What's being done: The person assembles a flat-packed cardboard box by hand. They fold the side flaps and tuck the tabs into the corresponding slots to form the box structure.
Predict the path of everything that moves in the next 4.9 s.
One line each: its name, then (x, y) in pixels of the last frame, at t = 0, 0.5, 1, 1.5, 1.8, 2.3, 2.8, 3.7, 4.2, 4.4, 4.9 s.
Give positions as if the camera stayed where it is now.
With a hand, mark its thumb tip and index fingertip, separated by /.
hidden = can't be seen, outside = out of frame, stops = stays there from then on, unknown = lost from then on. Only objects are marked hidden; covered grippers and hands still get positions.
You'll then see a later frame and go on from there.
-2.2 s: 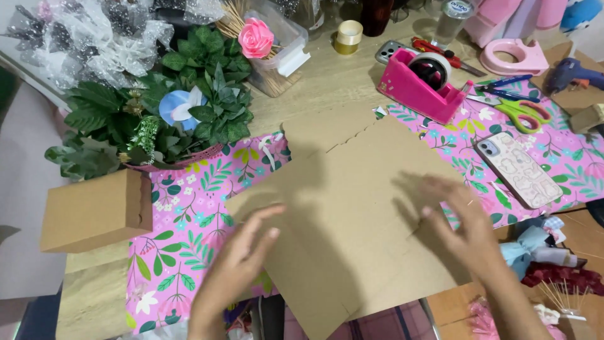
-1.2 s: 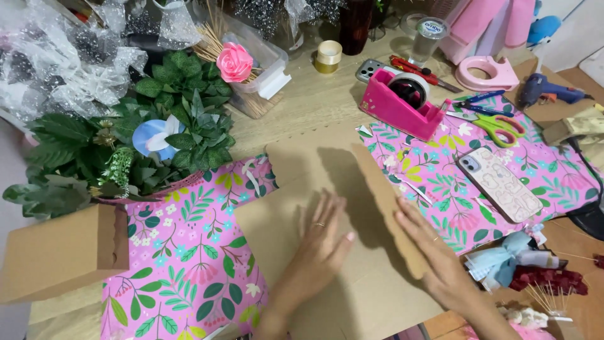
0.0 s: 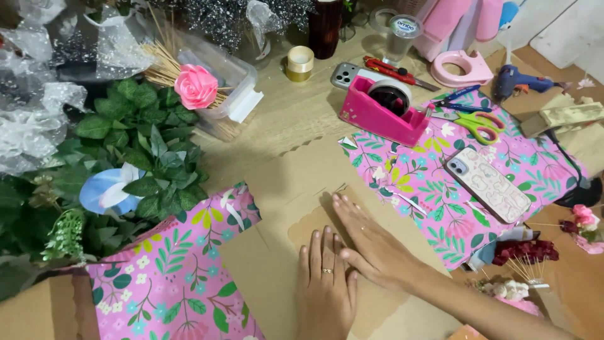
flat brown cardboard box blank: (316, 274) (315, 279) (323, 294) (323, 324) (329, 299) (327, 303) (328, 293) (321, 288) (324, 291) (326, 302) (331, 309)
left hand: (353, 269)/(339, 238) (354, 269)/(336, 236) (334, 271)/(321, 238) (258, 320)/(228, 292) (261, 305)/(250, 294) (247, 323)/(194, 297) (398, 251)/(387, 217) (346, 225)/(353, 198) (335, 228)/(330, 197) (335, 229)/(315, 201) (440, 324)/(419, 273)
right hand: (341, 252)/(336, 203) (303, 192)/(297, 156) (372, 278)/(362, 240) outside/(329, 288) (379, 317)/(348, 271) (446, 239)/(430, 200) (436, 254)/(428, 215) (377, 246)/(378, 200) (338, 189)/(342, 151) (335, 181)/(339, 147) (426, 250)/(412, 225)

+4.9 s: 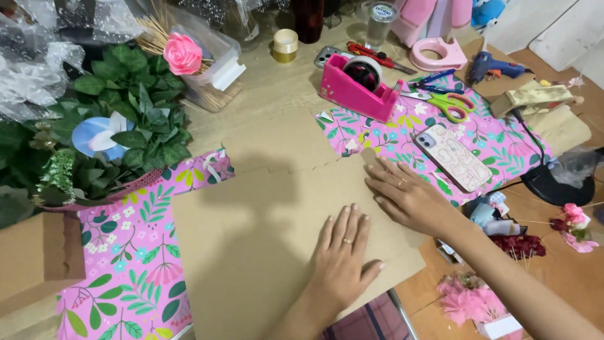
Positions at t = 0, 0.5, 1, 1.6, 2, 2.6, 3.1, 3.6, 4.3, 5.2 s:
flat brown cardboard box blank: (288, 246) (279, 236) (282, 238) (277, 234) (272, 242) (275, 240) (273, 238) (288, 228) (282, 224) (289, 227)
left hand: (384, 262)/(368, 217) (368, 268)/(353, 223) (368, 269)/(354, 220) (367, 267)/(353, 218) (368, 264)/(351, 221) (354, 266)/(343, 242) (357, 260)/(340, 251) (353, 215)/(343, 216) (335, 212)/(311, 181) (285, 195)/(285, 173)
right hand: (379, 201)/(368, 179) (391, 274)/(383, 236) (392, 237)/(391, 235) (359, 211)/(364, 173) (367, 197)/(379, 163) (392, 255)/(385, 250) (380, 245)/(370, 236) (385, 203)/(393, 202) (331, 189)/(337, 155) (338, 239)/(324, 213)

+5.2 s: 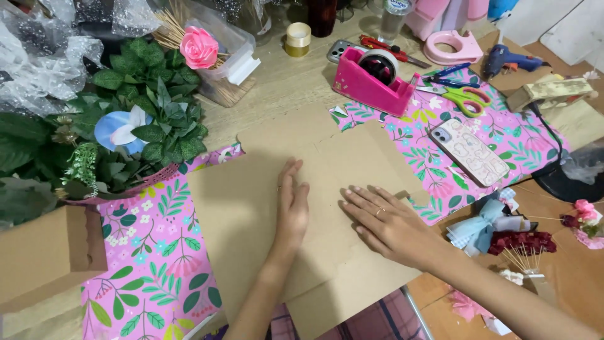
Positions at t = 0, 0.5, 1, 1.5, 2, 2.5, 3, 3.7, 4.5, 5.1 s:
flat brown cardboard box blank: (307, 217) (315, 216) (313, 210) (310, 206) (311, 200) (319, 202) (338, 207) (335, 196) (317, 201) (328, 202)
left hand: (301, 185)/(301, 164) (359, 277)/(338, 214) (339, 245)/(323, 221) (310, 217)/(301, 190) (280, 214)/(265, 187) (337, 256)/(309, 213) (355, 290)/(326, 233) (309, 222)/(291, 201) (272, 230)/(262, 205) (270, 241)/(262, 207)
right hand: (356, 228)/(341, 202) (357, 259)/(354, 220) (344, 226)/(336, 212) (310, 191)/(296, 179) (284, 194)/(273, 179) (350, 234)/(332, 223) (370, 273)/(356, 228) (329, 205)/(325, 189) (292, 212)/(277, 193) (293, 231)/(266, 208)

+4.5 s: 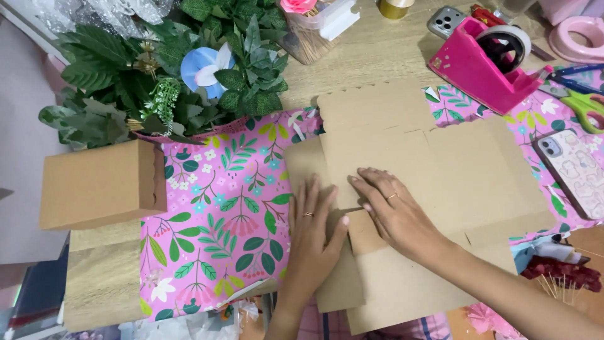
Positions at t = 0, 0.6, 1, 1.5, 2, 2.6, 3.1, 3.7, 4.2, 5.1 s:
flat brown cardboard box blank: (401, 198) (416, 203) (419, 213) (420, 216) (423, 215) (420, 207) (422, 212) (285, 203) (375, 217) (389, 206)
left hand: (344, 219)/(336, 188) (339, 230)/(338, 191) (363, 322)/(353, 273) (357, 320)/(349, 291) (344, 253)/(326, 254) (324, 233)/(312, 236) (321, 232)/(314, 236) (267, 290)/(250, 272) (434, 309)/(444, 330) (299, 204)/(281, 191)
right hand: (366, 203)/(355, 179) (360, 222)/(342, 193) (355, 218)/(339, 198) (387, 315)/(385, 290) (382, 309)/(378, 284) (350, 309)/(348, 274) (328, 285)/(317, 273) (412, 314)/(433, 325) (462, 310)/(470, 231) (488, 287)/(481, 259)

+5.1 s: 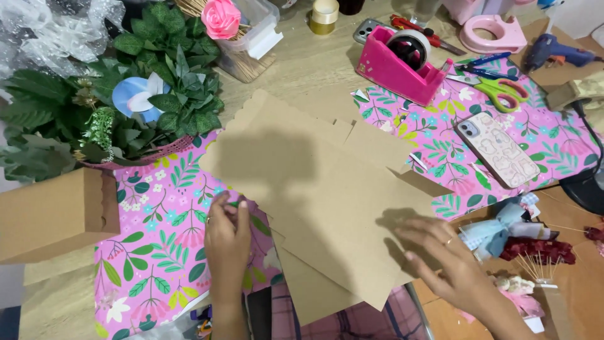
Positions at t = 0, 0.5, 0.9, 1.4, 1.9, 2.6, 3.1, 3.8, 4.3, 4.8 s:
flat brown cardboard box blank: (321, 194) (327, 180) (315, 192) (311, 203) (301, 205) (293, 200) (292, 198) (294, 203) (319, 206) (315, 205)
left hand: (242, 204)/(229, 196) (226, 177)/(214, 175) (208, 228)/(184, 218) (370, 287)/(362, 221) (386, 251)/(362, 199) (332, 210)/(343, 185) (329, 207)/(314, 174) (327, 231)/(320, 195) (371, 271)/(357, 213) (365, 274)/(354, 210)
right hand: (411, 253)/(402, 228) (406, 198)/(413, 170) (379, 208)/(389, 150) (375, 227)/(364, 163) (391, 248)/(381, 215) (356, 175)/(352, 148) (329, 175)/(330, 137) (362, 197)/(361, 179) (409, 247)/(405, 222) (406, 246)/(400, 217)

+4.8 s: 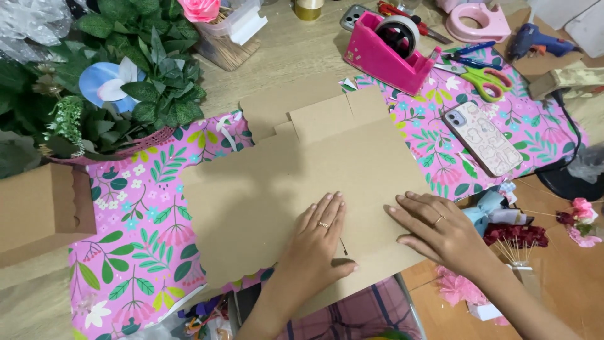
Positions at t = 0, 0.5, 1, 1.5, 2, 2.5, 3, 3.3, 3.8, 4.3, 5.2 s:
flat brown cardboard box blank: (307, 198) (308, 195) (302, 192) (300, 187) (305, 196) (320, 203) (334, 199) (331, 193) (327, 194) (322, 186) (326, 201)
left hand: (358, 266)/(346, 203) (363, 232)/(342, 210) (346, 200)/(324, 177) (330, 207)/(298, 168) (304, 215)/(296, 171) (308, 231)/(306, 196) (323, 248)/(317, 200) (321, 249)/(316, 200) (320, 247)/(314, 200) (321, 250)/(300, 195) (306, 319)/(267, 271)
right hand: (399, 237)/(393, 209) (400, 205)/(394, 200) (350, 190)/(348, 154) (325, 181)/(321, 144) (306, 182)/(308, 145) (363, 215)/(374, 213) (379, 255)/(377, 220) (378, 244)/(366, 229) (357, 219)/(344, 212) (315, 213)/(291, 192) (334, 225)/(320, 218)

